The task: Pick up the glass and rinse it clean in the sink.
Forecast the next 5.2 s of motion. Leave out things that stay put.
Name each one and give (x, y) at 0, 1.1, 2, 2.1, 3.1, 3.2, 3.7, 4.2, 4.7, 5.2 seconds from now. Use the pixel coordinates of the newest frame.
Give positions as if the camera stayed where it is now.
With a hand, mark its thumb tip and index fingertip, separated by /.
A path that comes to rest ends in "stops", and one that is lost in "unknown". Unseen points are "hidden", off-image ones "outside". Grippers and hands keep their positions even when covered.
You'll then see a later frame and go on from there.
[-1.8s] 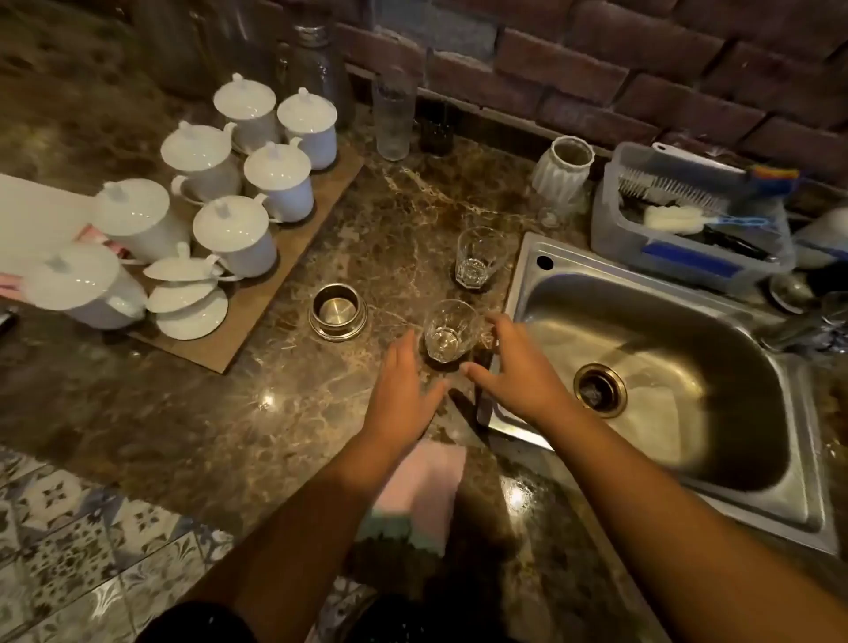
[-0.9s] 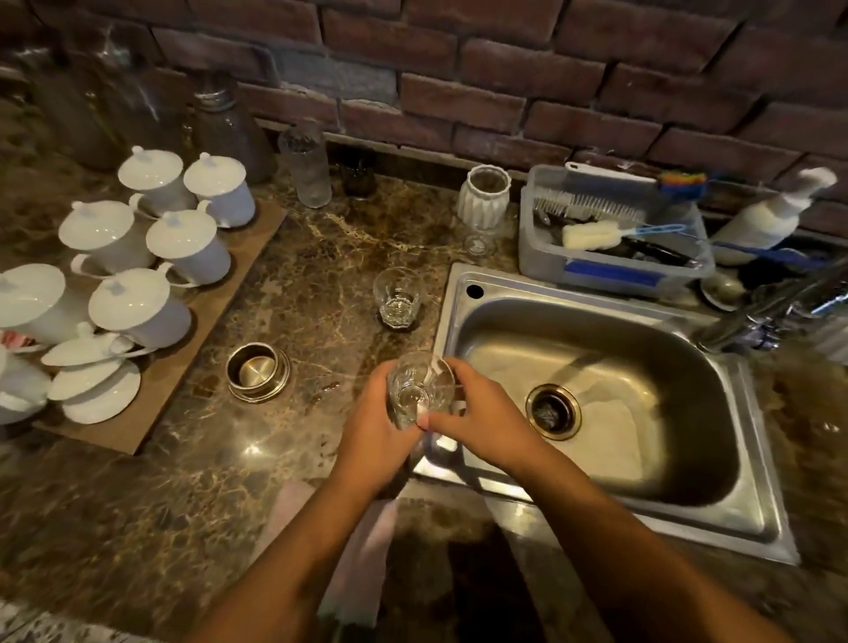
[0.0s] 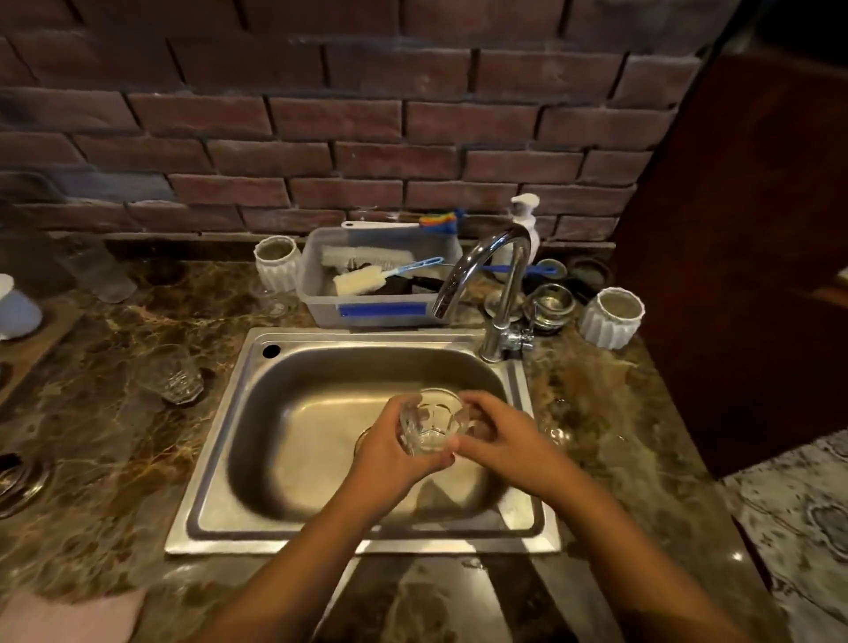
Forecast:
clear faceted drinking glass: (432, 422) (421, 364) (416, 377) (416, 375) (398, 382) (400, 382) (414, 392) (413, 385) (409, 374) (406, 371)
left hand: (461, 461)/(426, 397) (438, 399)/(418, 354) (436, 410)/(412, 366) (436, 408)/(411, 364) (397, 358)/(414, 359) (394, 358)/(418, 365) (398, 365)/(423, 378) (400, 350)/(433, 376) (394, 354)/(428, 364) (391, 347)/(421, 364)
right hand: (444, 440)/(450, 400) (537, 305)/(517, 323) (542, 309)/(521, 322) (541, 309)/(520, 320) (396, 353)/(403, 333) (396, 353)/(397, 342) (418, 346)/(412, 357) (417, 339)/(410, 355) (396, 347)/(405, 347) (401, 341)/(400, 342)

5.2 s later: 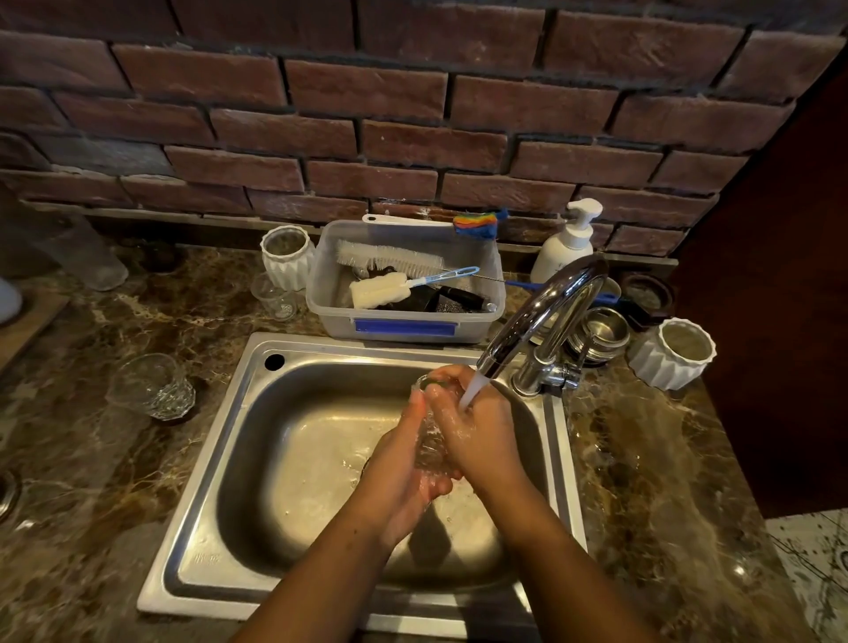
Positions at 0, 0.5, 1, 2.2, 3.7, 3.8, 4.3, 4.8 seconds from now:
left hand: (418, 394)/(451, 412) (438, 392)/(470, 411) (428, 401)/(478, 425) (423, 399)/(454, 414) (412, 401)/(434, 408) (423, 410)/(448, 425) (425, 405)/(446, 421) (413, 400)/(436, 414)
right hand: (430, 386)/(428, 386) (440, 360)/(443, 371) (454, 349)/(445, 360) (453, 377)/(448, 413) (426, 437)/(408, 452) (421, 463)/(402, 461) (419, 464)/(403, 458) (424, 451)/(403, 447)

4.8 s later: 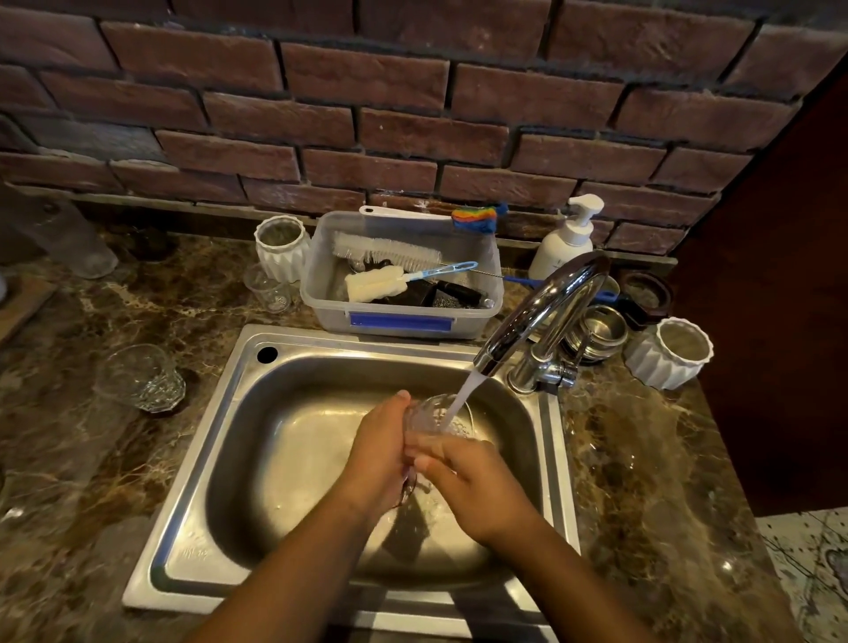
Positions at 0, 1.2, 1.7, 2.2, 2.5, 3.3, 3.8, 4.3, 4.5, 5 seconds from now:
clear faceted drinking glass: (437, 424) (438, 435) (444, 418) (437, 414) (439, 418) (441, 463) (432, 472) (437, 407) (459, 411) (440, 429)
left hand: (407, 396)/(431, 411) (426, 404)/(444, 420) (412, 390)/(431, 402) (436, 395)/(455, 407) (434, 423)/(462, 426) (433, 405)/(444, 411) (405, 408)/(440, 420) (402, 373)/(443, 377) (413, 376)/(445, 373) (407, 393)/(425, 385)
right hand: (417, 449)/(396, 445) (418, 470)/(406, 457) (428, 443)/(403, 436) (420, 447)/(415, 403) (410, 444)/(462, 370) (443, 424)/(415, 429) (425, 446)/(414, 439) (414, 452)/(440, 369) (429, 454)/(468, 378) (410, 476)/(442, 400)

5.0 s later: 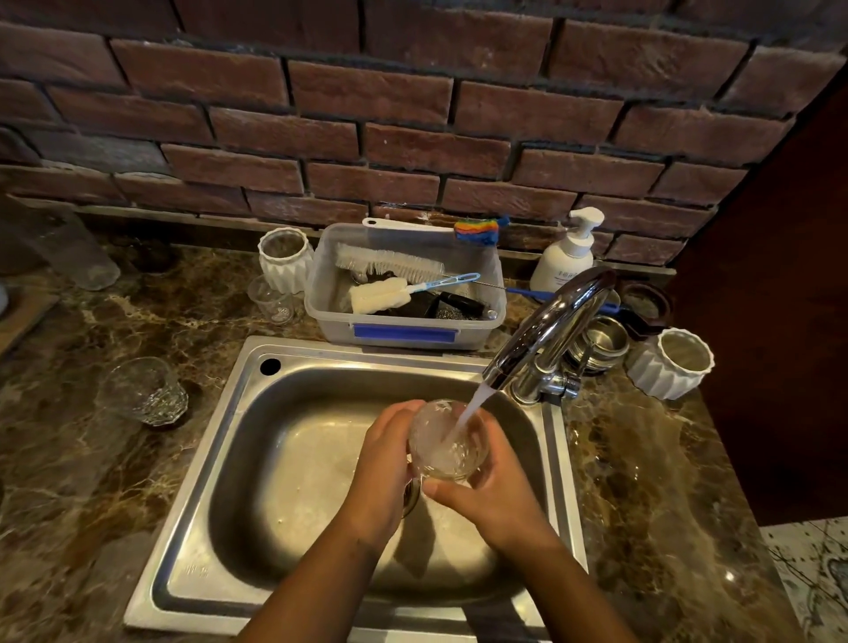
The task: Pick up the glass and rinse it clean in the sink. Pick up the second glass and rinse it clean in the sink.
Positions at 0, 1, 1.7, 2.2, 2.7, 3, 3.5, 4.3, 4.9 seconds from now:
clear faceted drinking glass: (448, 441) (445, 446) (425, 527) (427, 589) (475, 583) (568, 549) (627, 454) (622, 432) (623, 435)
left hand: (414, 406)/(431, 397) (414, 402)/(443, 405) (403, 458)/(441, 489) (413, 529)/(436, 550) (456, 528)/(468, 547) (561, 521)/(561, 527) (625, 460)/(633, 430) (623, 449)/(612, 404) (563, 513)/(556, 464)
right hand: (419, 490)/(449, 412) (424, 489)/(444, 421) (417, 510)/(421, 496) (422, 567)/(408, 582) (466, 594)/(456, 586) (578, 573)/(569, 525) (642, 488)/(645, 432) (636, 465)/(637, 409) (615, 533)/(624, 521)

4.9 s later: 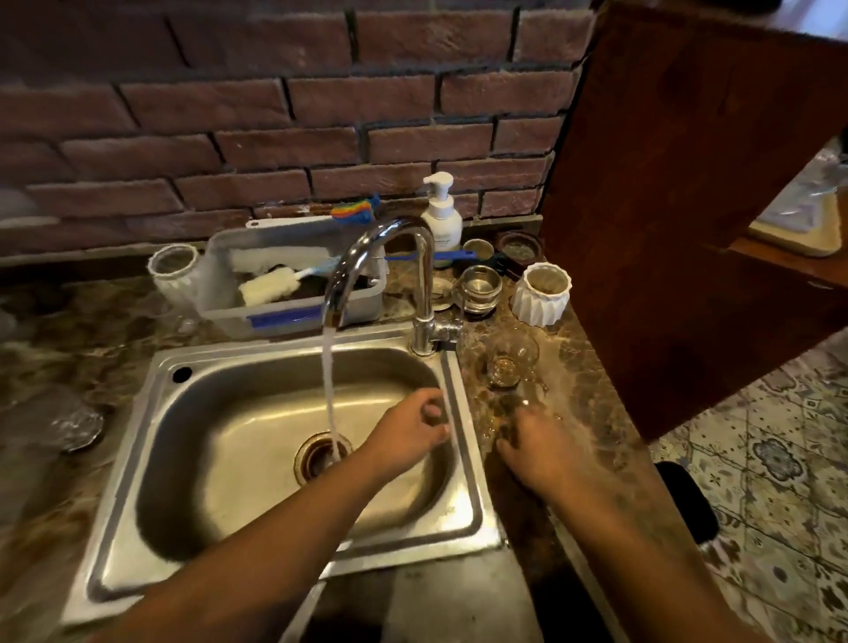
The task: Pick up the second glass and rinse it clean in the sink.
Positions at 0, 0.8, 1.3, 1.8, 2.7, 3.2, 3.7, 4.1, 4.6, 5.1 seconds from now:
clear faceted drinking glass: (56, 422) (56, 422) (56, 422) (62, 415) (179, 480) (321, 440) (336, 419) (326, 410) (333, 410) (333, 411)
left hand: (446, 430)/(442, 394) (38, 597)/(54, 583) (98, 541)/(96, 516) (120, 553)/(101, 504) (165, 539)/(160, 483) (329, 485)/(315, 417) (345, 414)/(343, 384) (297, 386)/(331, 384) (311, 394)/(337, 401) (308, 369)/(355, 393)
right hand: (495, 437)/(504, 427) (133, 539)/(154, 508) (32, 476)/(60, 422) (23, 449)/(66, 376) (130, 534)/(185, 425) (299, 475)/(321, 411) (331, 403)/(341, 389) (311, 392)/(331, 380) (307, 411)/(327, 369) (310, 356)/(311, 376)

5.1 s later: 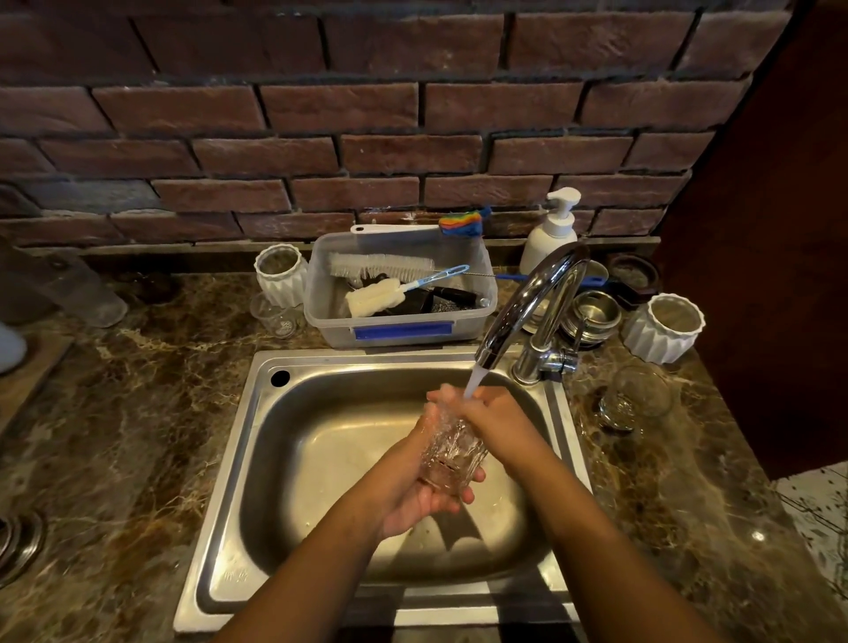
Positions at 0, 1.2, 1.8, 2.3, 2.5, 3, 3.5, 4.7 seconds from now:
clear faceted drinking glass: (453, 448) (445, 430) (451, 441) (446, 435) (440, 421) (437, 410) (425, 405) (451, 421)
left hand: (435, 402)/(478, 432) (422, 387)/(465, 412) (435, 396)/(465, 421) (435, 391)/(457, 405) (426, 381)/(456, 395) (422, 383)/(467, 397) (406, 379)/(425, 381) (431, 401)/(450, 414)
right hand: (437, 388)/(433, 408) (435, 377)/(445, 398) (452, 375)/(447, 393) (443, 360)/(449, 396) (435, 352)/(436, 374) (439, 356)/(440, 379) (434, 390)/(423, 411) (432, 451)/(416, 448)

